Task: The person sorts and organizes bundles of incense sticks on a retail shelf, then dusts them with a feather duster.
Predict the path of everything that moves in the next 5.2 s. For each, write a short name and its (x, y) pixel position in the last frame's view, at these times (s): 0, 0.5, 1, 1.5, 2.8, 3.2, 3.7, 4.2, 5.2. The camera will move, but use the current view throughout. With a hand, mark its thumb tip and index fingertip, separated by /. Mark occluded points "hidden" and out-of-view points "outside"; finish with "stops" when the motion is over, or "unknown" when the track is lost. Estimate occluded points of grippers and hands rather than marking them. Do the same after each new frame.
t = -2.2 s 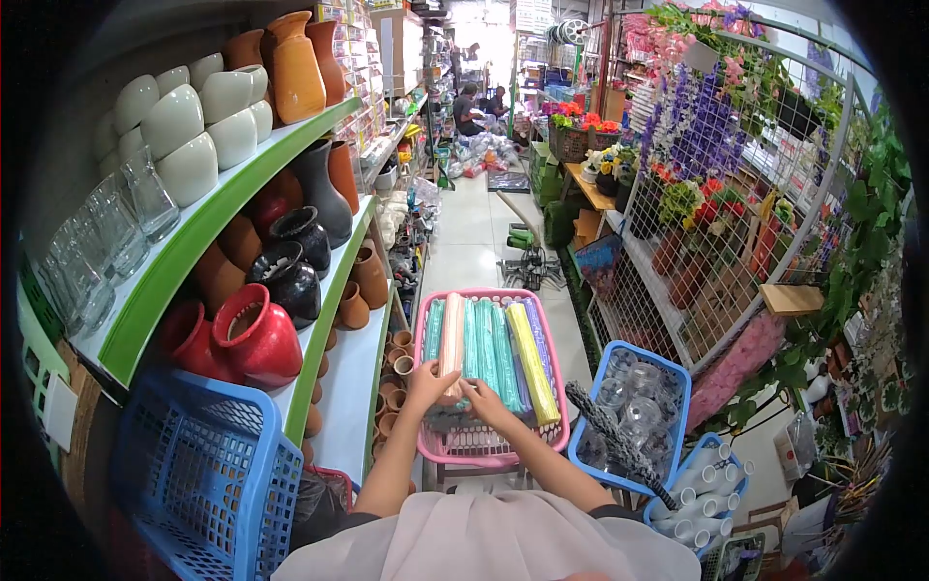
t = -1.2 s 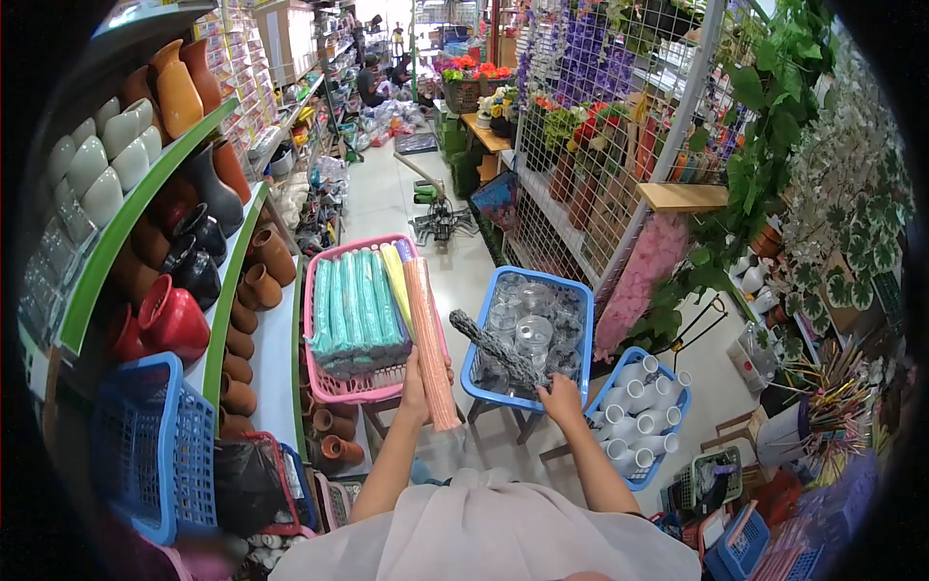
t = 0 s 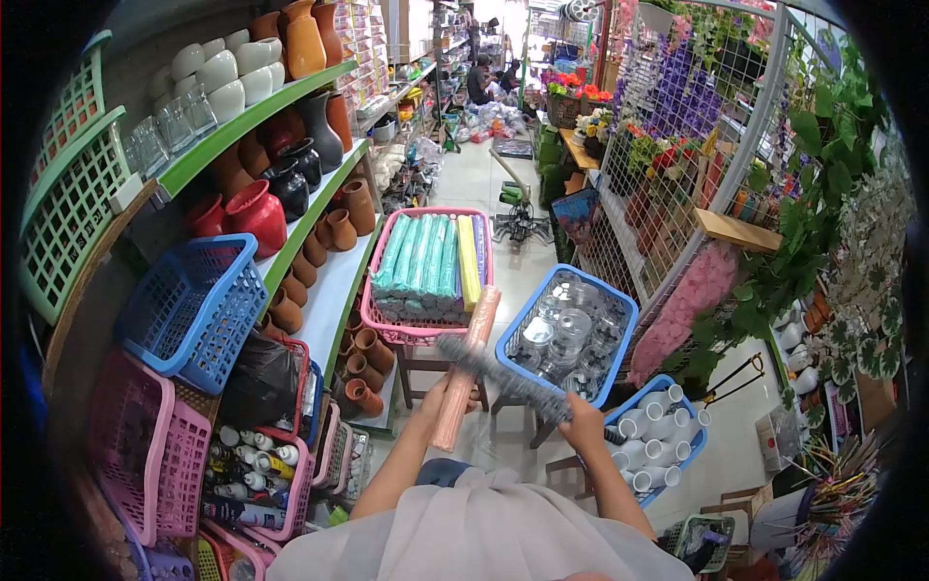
peach incense bundle: (466, 369) (463, 373) (461, 377) (462, 376) (469, 375) (458, 383) (453, 373) (454, 366) (433, 377)
gray feather duster: (515, 385) (498, 420) (529, 378) (538, 363) (515, 408) (534, 376) (509, 391) (490, 432) (542, 352)
left hand: (447, 365)/(476, 379) (448, 371)/(472, 386) (445, 372)/(468, 375) (448, 376)/(472, 389) (446, 375)/(463, 368) (444, 376)/(466, 383) (440, 372)/(458, 373) (437, 369)/(464, 374) (424, 384)/(431, 367)
right hand: (559, 419)/(567, 400) (545, 431)/(552, 420) (559, 418)/(567, 415) (551, 426)/(556, 418) (553, 439)/(560, 430) (552, 432)/(557, 426) (547, 434)/(550, 418) (542, 438)/(540, 424) (552, 370)/(559, 354)

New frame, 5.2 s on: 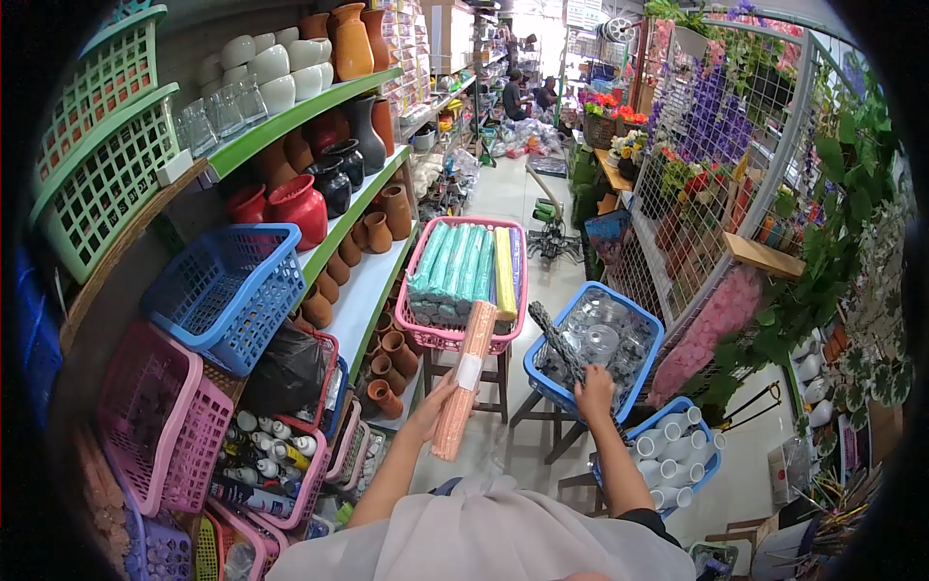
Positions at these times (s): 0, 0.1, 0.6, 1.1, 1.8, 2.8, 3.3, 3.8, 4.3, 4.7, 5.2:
peach incense bundle: (464, 379) (462, 376) (359, 371) (187, 452) hidden hidden hidden (86, 491) (91, 493) hidden hidden
left hand: (455, 384)/(462, 369) (453, 381)/(461, 366) (355, 383)/(374, 373) (181, 469)/(181, 447) unknown
right hand: (578, 382)/(586, 367) (551, 384)/(554, 376) (412, 446)/(403, 417) (278, 487)/(254, 457) (93, 500)/(81, 474) unknown

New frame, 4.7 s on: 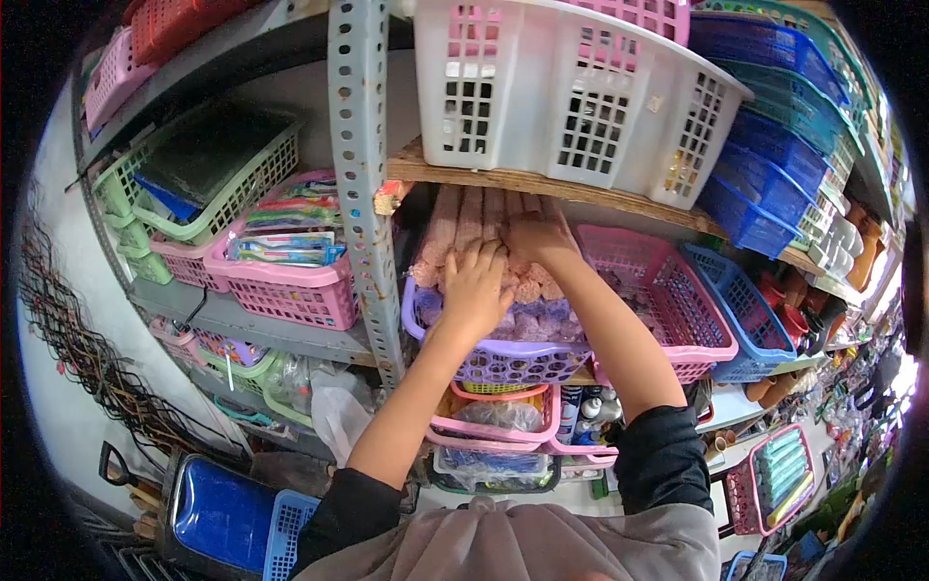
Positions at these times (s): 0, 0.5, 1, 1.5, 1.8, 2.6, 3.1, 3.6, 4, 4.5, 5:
gray feather duster: outside outside outside outside outside outside (751, 574) (767, 572) (776, 570) (738, 577) (761, 571)
yellow incense bundle: (791, 498) (791, 498) (791, 498) (791, 498) (793, 498) (791, 495) (799, 508) (790, 519) (768, 531) (752, 546) (754, 544)
left hand: (512, 290)/(499, 256) (548, 282)/(547, 244) (766, 453)/(778, 440) (779, 510)/(782, 506) (783, 499)/(783, 493) (804, 496)/(797, 497) (811, 505)/(807, 508) (801, 513)/(794, 524) (784, 519)/(774, 539) (767, 532)/(756, 552) (772, 528)/(758, 554)
right hand: (503, 221)/(511, 184) (620, 295)/(623, 285) (777, 455)/(776, 453) (775, 535)/(771, 537) (782, 517)/(785, 517) (793, 503)/(799, 504) outside outside outside outside outside

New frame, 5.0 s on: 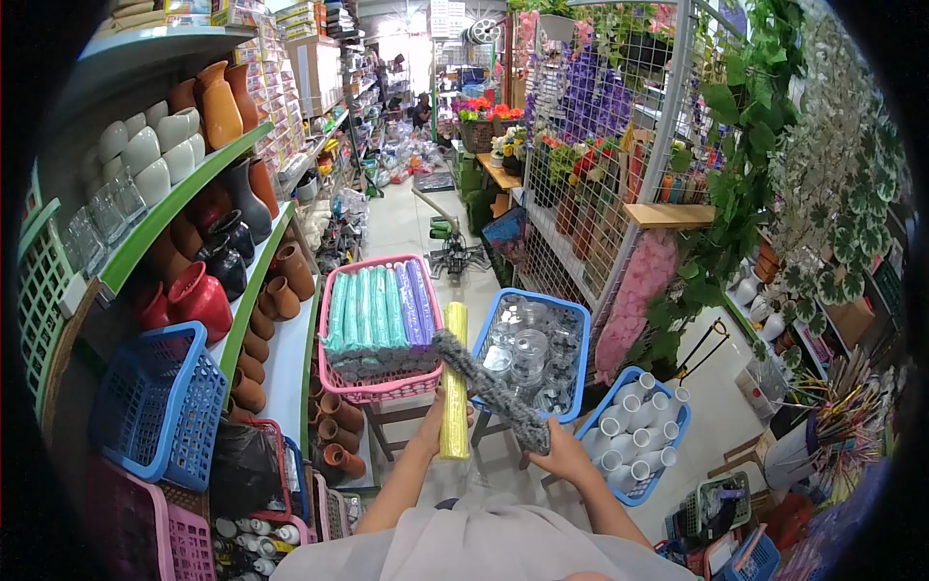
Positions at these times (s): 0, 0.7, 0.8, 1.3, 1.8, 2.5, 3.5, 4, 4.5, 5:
gray feather duster: (496, 397) (493, 416) (497, 424) (500, 426) (517, 395) (483, 450) (514, 383) (495, 425) (498, 409) (509, 357)
yellow incense bundle: (454, 381) (461, 380) (462, 378) (468, 382) (462, 389) (443, 390) (438, 403) (456, 393) (467, 390) (409, 396)
left hand: (432, 384)/(467, 395) (432, 395)/(458, 400) (440, 387)/(465, 389) (444, 391)/(465, 394) (439, 398)/(465, 408) (418, 402)/(439, 390) (420, 399)/(433, 383) (439, 395)/(453, 383) (455, 395)/(459, 379) (397, 403)/(397, 387)
right hand: (530, 454)/(545, 429) (542, 449)/(555, 432) (545, 446)/(560, 433) (551, 443)/(562, 435) (550, 448)/(558, 440) (545, 448)/(551, 435) (539, 438)/(548, 434) (547, 445)/(553, 440) (549, 431)/(558, 429) (523, 389)/(540, 371)

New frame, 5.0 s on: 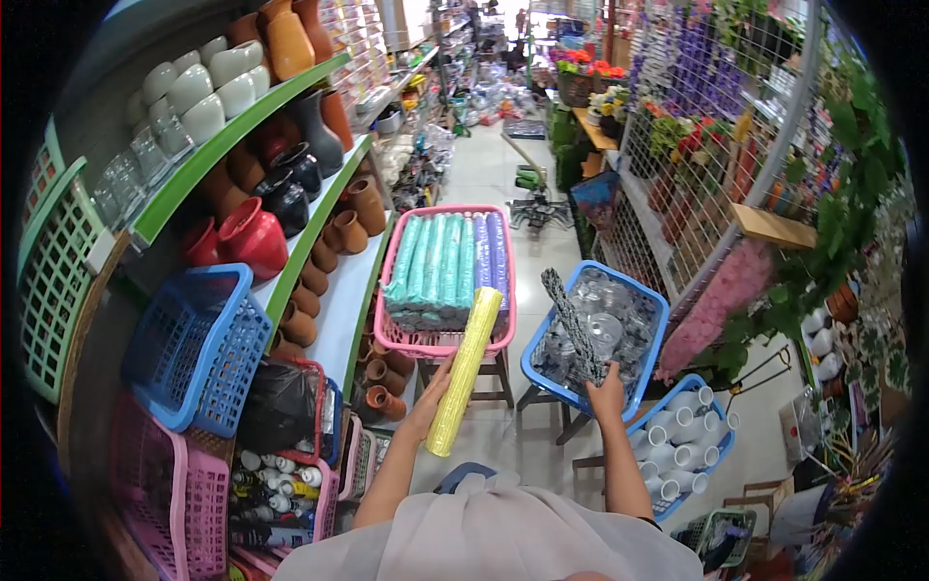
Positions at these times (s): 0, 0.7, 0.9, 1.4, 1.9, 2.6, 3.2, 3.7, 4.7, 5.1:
yellow incense bundle: (464, 370) (399, 390) (360, 412) (234, 553) hidden hidden hidden hidden hidden hidden
left hand: (450, 377)/(455, 356) (390, 400)/(388, 375) (371, 437)/(348, 397) outside/(236, 561) unknown
right hand: (585, 380)/(607, 364) (514, 386)/(517, 377) (420, 447)/(416, 424) outside/(281, 556) outside unknown

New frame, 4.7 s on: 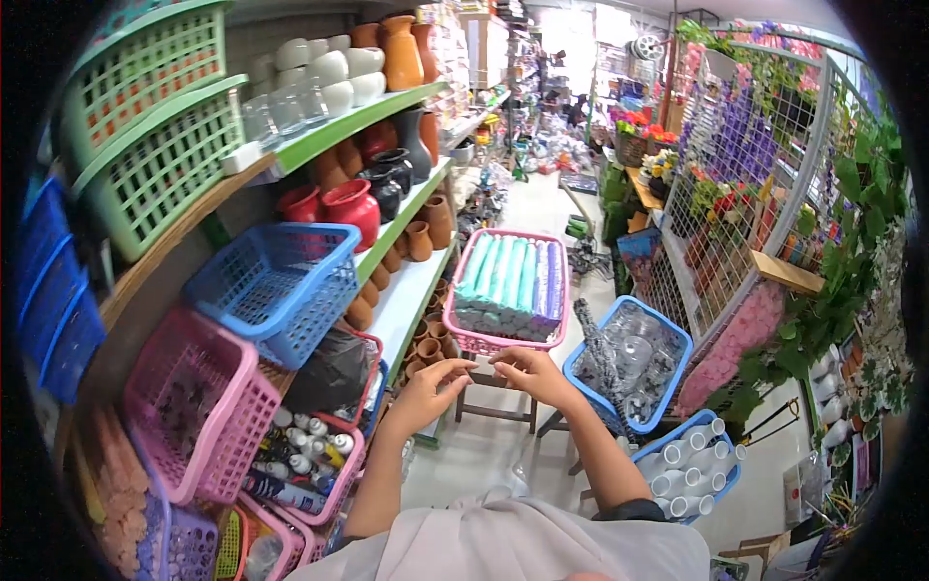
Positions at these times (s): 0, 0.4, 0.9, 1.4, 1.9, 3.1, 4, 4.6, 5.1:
gray feather duster: (604, 369) (604, 369) (604, 369) (604, 369) (604, 369) (604, 369) (604, 369) (602, 362) (624, 334)
teal incense bundle: (527, 277) (527, 277) (527, 277) (527, 277) (527, 277) (530, 276) (527, 281) (552, 282) (548, 330)
left hand: (466, 380)/(474, 365) (507, 337)/(512, 330) (506, 291)/(510, 285) (510, 303)/(514, 288) (509, 302)/(513, 286) (520, 289)/(522, 297) (521, 290)/(530, 296) (550, 331)/(556, 315) (533, 334)/(553, 347)
right hand: (497, 367)/(492, 361) (538, 332)/(538, 334) (543, 306)/(545, 297) (540, 321)/(535, 296) (526, 326)/(522, 297) (531, 305)/(532, 287) (571, 323)/(575, 315) (608, 404)/(625, 402) (618, 393)/(628, 391)

